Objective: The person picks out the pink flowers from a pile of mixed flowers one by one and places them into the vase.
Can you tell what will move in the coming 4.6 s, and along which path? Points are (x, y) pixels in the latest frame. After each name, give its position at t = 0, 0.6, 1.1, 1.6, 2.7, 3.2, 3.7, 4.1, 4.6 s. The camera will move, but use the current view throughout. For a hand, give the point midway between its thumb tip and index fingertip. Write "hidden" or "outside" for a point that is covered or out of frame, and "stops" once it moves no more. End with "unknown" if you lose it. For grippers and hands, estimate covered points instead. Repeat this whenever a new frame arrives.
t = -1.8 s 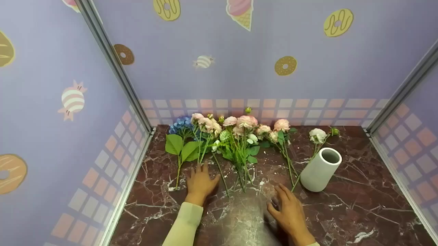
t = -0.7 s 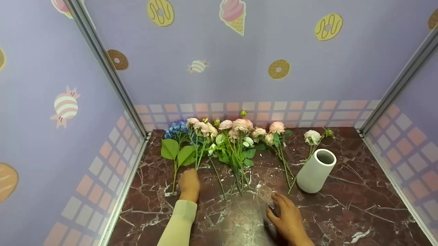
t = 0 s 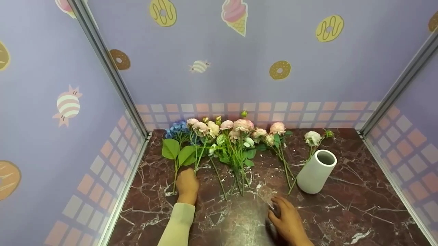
peach rose stem: (211, 134) (212, 133) (212, 133) (213, 137) (257, 156) (265, 160) (271, 162) (276, 164) (336, 135)
left hand: (190, 173) (197, 176) (202, 178) (209, 185) (241, 211) (246, 214) (250, 218) (252, 218) (251, 213)
right hand: (267, 202) (267, 203) (267, 203) (266, 203) (251, 183) (256, 179) (261, 178) (265, 178) (313, 146)

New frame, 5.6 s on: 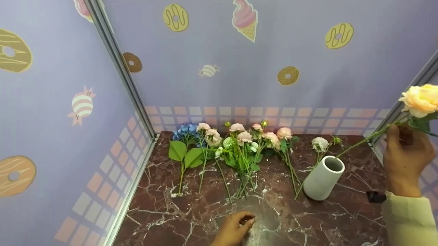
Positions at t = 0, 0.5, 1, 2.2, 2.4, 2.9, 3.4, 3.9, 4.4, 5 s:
peach rose stem: (417, 116) (399, 119) (387, 128) (360, 146) (359, 149) (359, 151) stops
left hand: (253, 216) (253, 215) (254, 216) (252, 216) (252, 216) (250, 216) (248, 216) (236, 208) (207, 186) (201, 185)
right hand: (389, 122) (372, 130) (362, 136) (342, 157) (341, 159) (341, 158) (342, 160) (348, 168) (322, 194) (305, 204)

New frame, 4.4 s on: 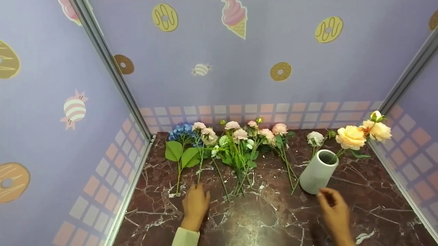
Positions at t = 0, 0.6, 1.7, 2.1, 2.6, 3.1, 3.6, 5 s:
pale pink rose stem: (204, 141) (204, 141) (203, 141) (203, 142) (204, 143) (209, 142) (212, 143) (248, 152)
left hand: (204, 185) (198, 184) (195, 180) (200, 179) (205, 182) (212, 185) (215, 191) (242, 212)
right hand: (317, 188) (301, 198) (295, 206) (291, 207) (288, 206) (289, 207) (287, 207) (269, 194)

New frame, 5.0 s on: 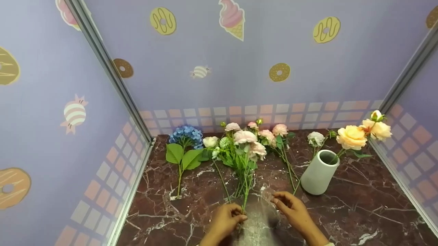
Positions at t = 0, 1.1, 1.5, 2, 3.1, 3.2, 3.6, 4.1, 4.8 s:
pale pink rose stem: (248, 153) (281, 169) (288, 173) (284, 173) (361, 101) (354, 105) (374, 96) (354, 111) (335, 125)
left hand: (243, 214) (253, 225) (254, 227) (256, 228) (249, 218) (249, 218) (248, 220) (251, 220) (252, 220)
right hand: (270, 196) (267, 188) (272, 189) (274, 191) (350, 119) (347, 121) (354, 117) (340, 128) (328, 139)

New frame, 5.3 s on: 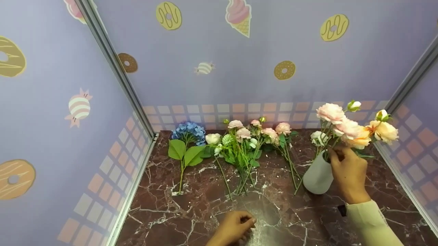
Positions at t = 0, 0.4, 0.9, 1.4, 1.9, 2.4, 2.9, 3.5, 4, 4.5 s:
pale pink rose stem: (336, 130) (332, 133) (330, 132) (330, 136) stops
left hand: (253, 219) (252, 219) (251, 219) (250, 216) (245, 207) (236, 180) (234, 188) (240, 182) (242, 188) (247, 195)
right hand: (328, 145) (324, 148) (322, 147) (320, 151) (323, 155) (303, 184) (292, 194) (288, 199) (286, 199) unknown

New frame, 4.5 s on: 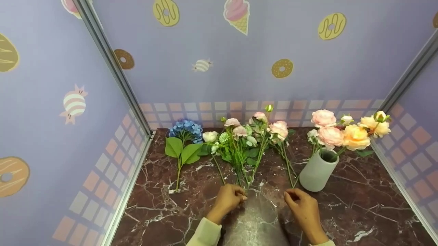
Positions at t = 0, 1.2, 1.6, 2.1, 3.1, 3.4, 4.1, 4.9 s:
coral pink rose stem: (269, 135) (287, 145) (291, 146) (304, 157) (414, 127) (410, 136) (374, 139) (369, 150)
left hand: (244, 193) (258, 213) (259, 215) (258, 215) (257, 200) stops

